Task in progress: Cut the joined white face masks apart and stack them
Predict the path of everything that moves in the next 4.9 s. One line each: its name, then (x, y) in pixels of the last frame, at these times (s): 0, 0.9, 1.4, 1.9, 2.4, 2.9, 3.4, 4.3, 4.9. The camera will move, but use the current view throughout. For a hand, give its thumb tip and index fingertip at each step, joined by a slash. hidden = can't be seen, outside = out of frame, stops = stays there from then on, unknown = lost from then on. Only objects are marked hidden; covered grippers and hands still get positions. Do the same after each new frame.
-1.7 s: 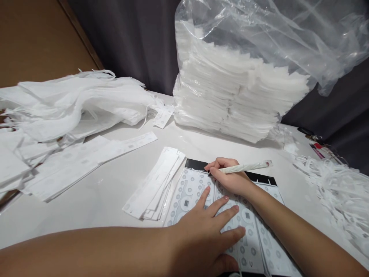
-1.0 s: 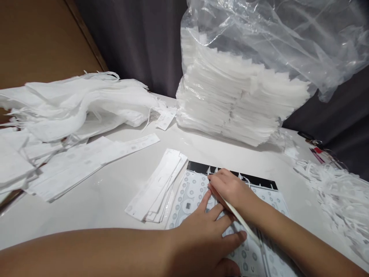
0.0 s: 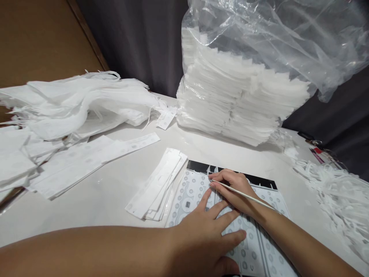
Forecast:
white craft knife: (242, 194) (242, 194) (241, 208) (244, 192) (248, 188) (235, 204) (234, 210) (258, 211) (245, 244)
left hand: (242, 272)/(249, 235) (242, 273)/(249, 236) (242, 273)/(249, 236) (241, 271)/(248, 236) (199, 191)/(207, 174) (198, 222)/(203, 168) (198, 220)/(204, 169) (194, 225)/(203, 167) (194, 223)/(204, 167)
right hand: (213, 183)/(213, 186) (212, 184)/(213, 187) (213, 181)/(211, 185) (216, 177)/(215, 181) (223, 172)/(220, 174) (203, 194)/(206, 206) (202, 196)/(202, 206) (220, 193)/(225, 205) (235, 198)/(227, 203)

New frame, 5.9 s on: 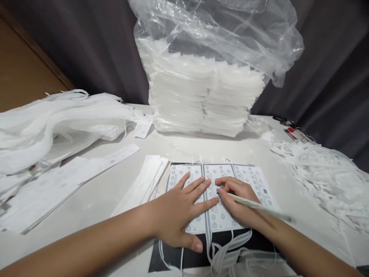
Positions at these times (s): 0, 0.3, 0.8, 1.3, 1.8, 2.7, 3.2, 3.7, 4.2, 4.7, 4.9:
white craft knife: (257, 206) (247, 228) (280, 203) (266, 238) (302, 211) (284, 227) (315, 208) (303, 218) (320, 208) (214, 165) (215, 167)
right hand: (221, 190)/(221, 199) (239, 186)/(231, 183) (240, 188)/(242, 197) (239, 193)/(234, 191) (259, 186)/(262, 195) (264, 188)/(257, 176) (268, 186)/(273, 195) (264, 189)/(264, 192) (282, 175)/(278, 171) (189, 162)/(194, 167) (190, 167)/(194, 171)

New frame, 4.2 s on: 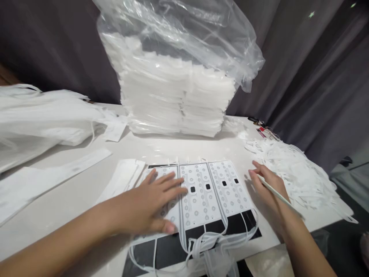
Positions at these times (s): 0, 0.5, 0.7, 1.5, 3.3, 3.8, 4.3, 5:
white craft knife: (280, 196) (191, 167) (192, 169) (196, 169) (194, 174) (200, 171) (202, 157) (199, 171)
joined white mask sheet with trim strips: (201, 194) (201, 194) (199, 201) (198, 202) stops
cut white mask piece: hidden (126, 228) (123, 225) (132, 218) hidden (86, 228) stops
left hand: (175, 224)/(185, 188) (152, 180)/(146, 178) (152, 180)/(145, 176) (154, 179)/(149, 175) unknown
right hand: (252, 171)/(250, 167) (166, 166)/(172, 171) (167, 171)/(172, 175) (168, 170)/(173, 175) (171, 167)/(172, 172) (170, 167)/(173, 172) (175, 163)/(183, 169) (175, 167)/(176, 172)

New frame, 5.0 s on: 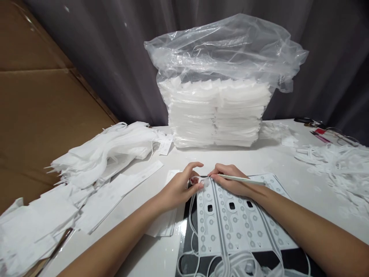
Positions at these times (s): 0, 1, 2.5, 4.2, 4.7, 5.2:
white craft knife: (238, 179) (234, 192) (249, 161) (241, 179) (237, 182) (245, 190)
joined white mask sheet with trim strips: (241, 216) (246, 221) (241, 217) (241, 216) (236, 220) (231, 226)
cut white mask piece: (208, 216) (52, 175) (168, 218) (168, 218) hidden hidden
cut white mask piece: hidden hidden (207, 216) (155, 174) (141, 197) (162, 200)
left hand: (202, 183)/(202, 167) (48, 137)/(85, 144) (201, 188)/(200, 161) (159, 160)/(164, 158) (155, 160)/(159, 160) (210, 189)/(203, 159)
right hand: (213, 174)/(214, 179) (214, 175)/(217, 182) (219, 166)/(228, 170) (216, 170)/(219, 175) (215, 173)/(219, 179) (210, 179)/(210, 182)

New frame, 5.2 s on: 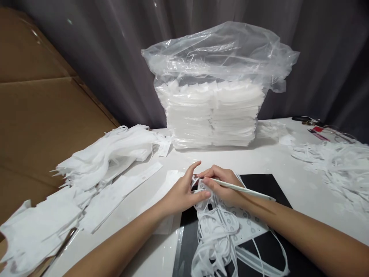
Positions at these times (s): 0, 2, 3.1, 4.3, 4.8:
white craft knife: (239, 189) (230, 176) (248, 185) (237, 185) (237, 172)
joined white mask sheet with trim strips: (226, 223) (222, 212) (220, 220) (215, 218) (212, 207)
cut white mask piece: (205, 204) hidden (159, 197) (159, 197) hidden
cut white mask piece: hidden (221, 199) (219, 215) (208, 214) (204, 188)
right hand: (205, 178)/(205, 182) (215, 166)/(219, 170) (206, 173)/(207, 177) (209, 175)/(210, 180) (222, 162)/(223, 167)

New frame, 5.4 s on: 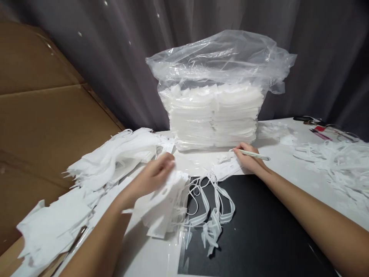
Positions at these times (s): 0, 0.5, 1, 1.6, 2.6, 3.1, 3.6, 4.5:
white craft knife: (253, 155) (241, 171) (245, 164) (242, 181) (247, 169) (253, 186) (265, 217) (223, 235)
joined white mask sheet with trim strips: (212, 200) (210, 205) (209, 205) (209, 206) (214, 189) hidden hidden hidden
cut white mask piece: (151, 198) (162, 221) (162, 221) (162, 221) (162, 221) hidden hidden hidden
cut white mask piece: (228, 167) (201, 182) (206, 187) (204, 189) (136, 190) (175, 185) (197, 194) (195, 201)
left hand: (169, 165)/(169, 169) (202, 185)/(198, 160) (206, 184)/(196, 158) (207, 186)/(199, 159) (135, 153)/(150, 149) (175, 160)/(181, 160) (186, 177)/(186, 162) (188, 196)/(191, 176)
right hand: (235, 149)/(238, 153) (207, 172)/(212, 176) (212, 167)/(220, 174) (211, 176)/(216, 181) (227, 156)/(228, 159) unknown

